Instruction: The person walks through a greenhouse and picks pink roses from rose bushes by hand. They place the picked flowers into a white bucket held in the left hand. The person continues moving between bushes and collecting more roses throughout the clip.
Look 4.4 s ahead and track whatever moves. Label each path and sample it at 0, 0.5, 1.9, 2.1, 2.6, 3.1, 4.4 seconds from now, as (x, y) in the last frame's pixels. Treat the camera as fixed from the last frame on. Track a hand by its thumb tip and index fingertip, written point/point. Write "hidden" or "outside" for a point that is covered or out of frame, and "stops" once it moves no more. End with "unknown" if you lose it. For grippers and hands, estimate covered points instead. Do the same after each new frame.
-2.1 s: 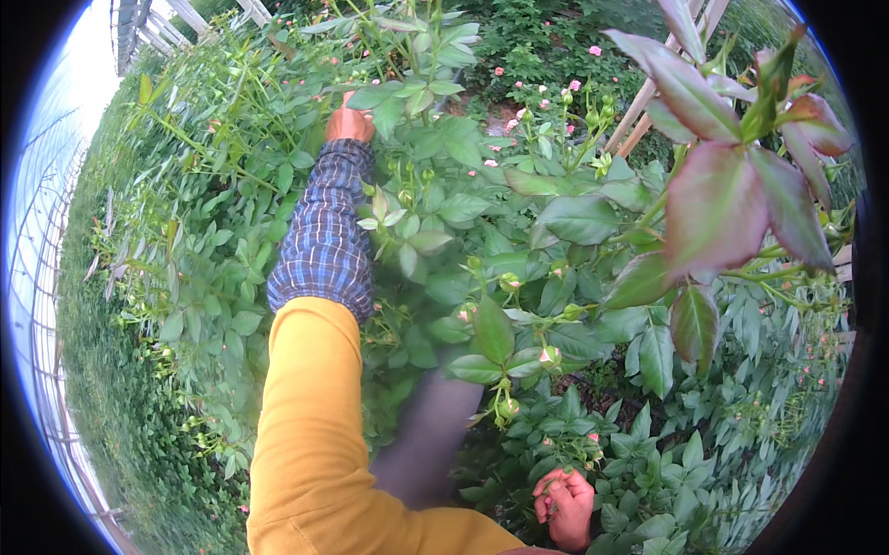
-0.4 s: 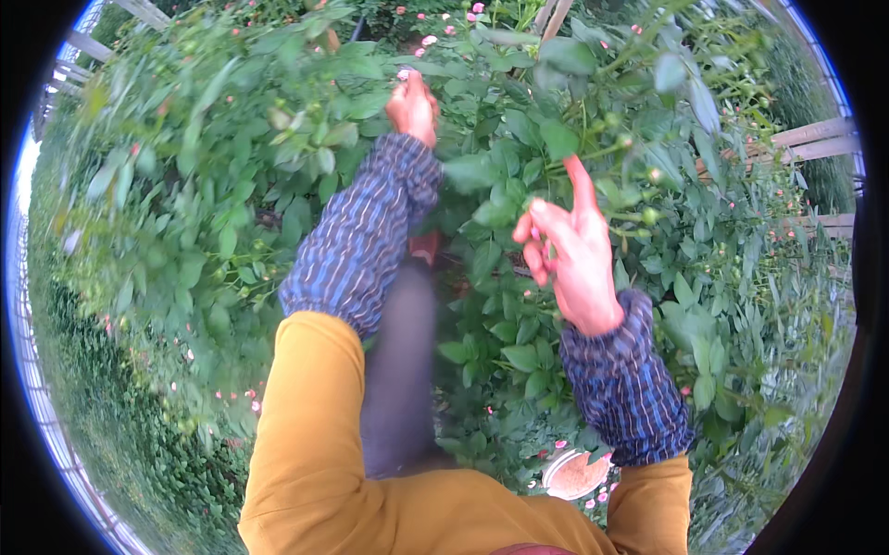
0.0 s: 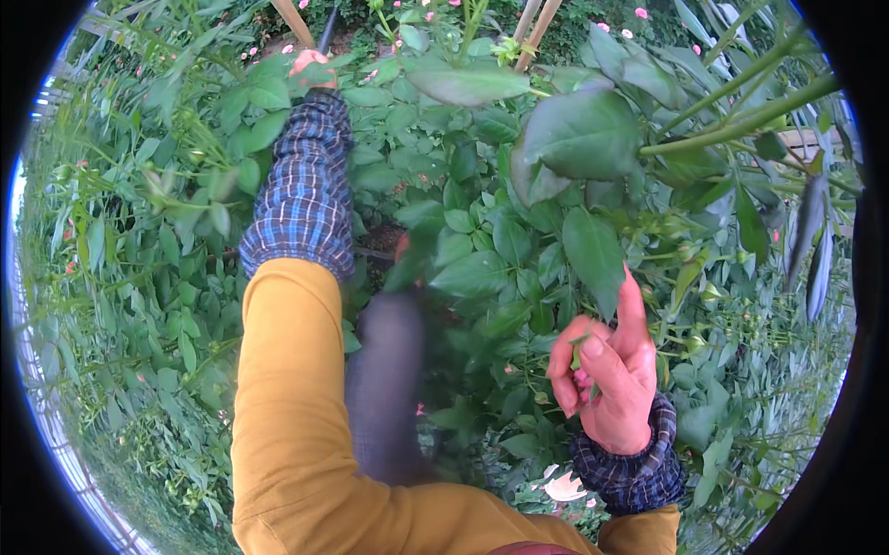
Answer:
handful of small pink and green rosebuds: (582, 372) (597, 379) hidden hidden (466, 143) (495, 205) hidden
left hand: (322, 52)/(322, 58) (344, 73)/(338, 70) (221, 33)/(234, 39) (125, 13)/(137, 11) outside (139, 16)/(134, 22) unknown
right hand: (592, 334)/(608, 258) (608, 357)/(609, 288) (308, 89)/(302, 4) (378, 67)/outside (441, 153)/(430, 48) (469, 216)/(452, 136) (527, 167)/(520, 139)

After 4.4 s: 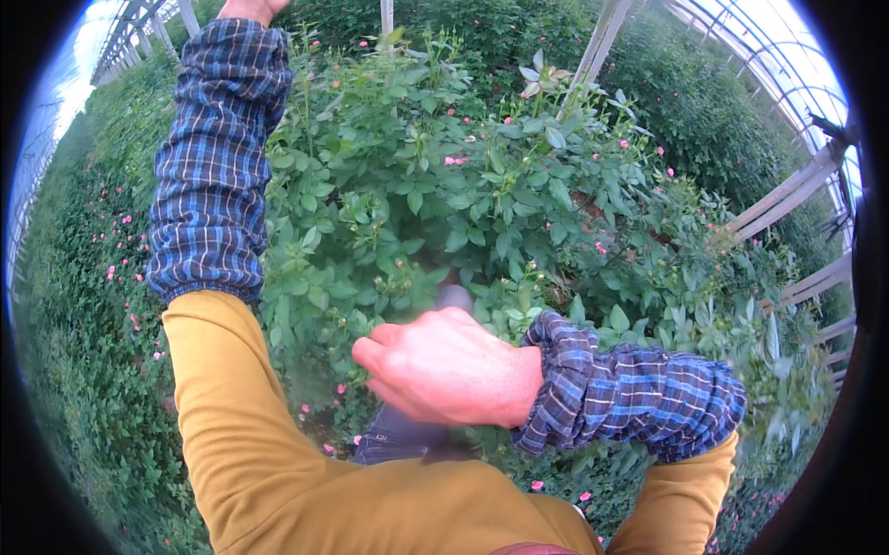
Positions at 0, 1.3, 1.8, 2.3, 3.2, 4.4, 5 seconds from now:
handful of small pink and green rosebuds: hidden hidden hidden hidden (268, 361) (250, 369) (231, 373)
left hand: outside (370, 264)/(368, 252) (385, 259)/(380, 241) (469, 330)/(473, 335) (272, 336)/(290, 333) (249, 353)/(257, 354) (237, 362)/(239, 364)
right hand: (397, 377)/(399, 363) (604, 314)/(615, 277) (606, 315)/(616, 285) (585, 336)/(584, 305) (255, 351)/(272, 316) (347, 108)/(353, 106) (392, 116)/(396, 109)

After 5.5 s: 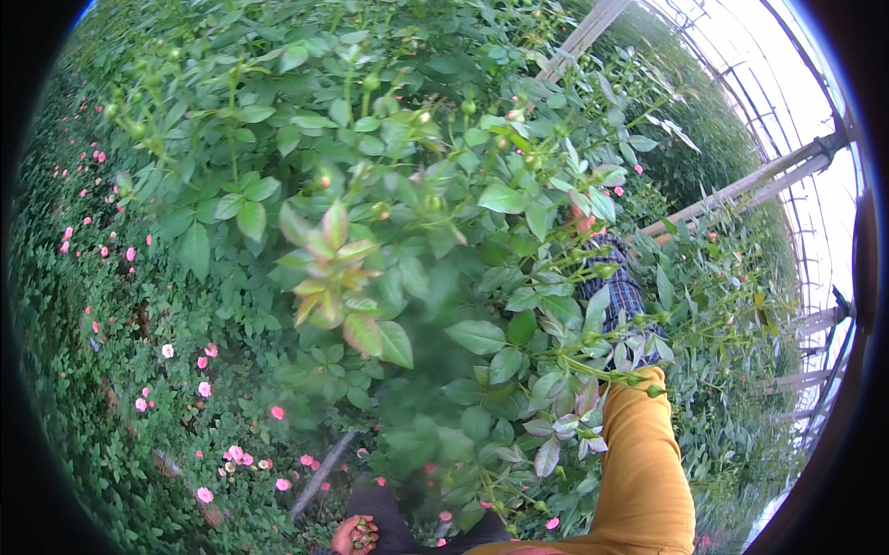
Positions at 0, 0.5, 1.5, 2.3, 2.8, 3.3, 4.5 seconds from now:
handful of small pink and green rosebuds: (363, 534) (373, 536) (386, 542) (372, 545) (365, 536) (358, 529) (348, 529)
small green rosebuds: hidden hidden hidden (181, 177) (158, 124) hidden hidden
left hand: (359, 516)/(368, 518) (366, 521)/(379, 521) (371, 530)/(383, 528) (362, 534)/(369, 536) (356, 527)/(361, 530) (348, 517)/(355, 517) (344, 515)/(358, 518)
right hand: (569, 203)/(576, 196) (573, 210)/(573, 213) (141, 200)/(146, 186) (177, 184)/(180, 169) (151, 119)/(152, 123) (130, 81)/(129, 77) (98, 200)/(101, 202)

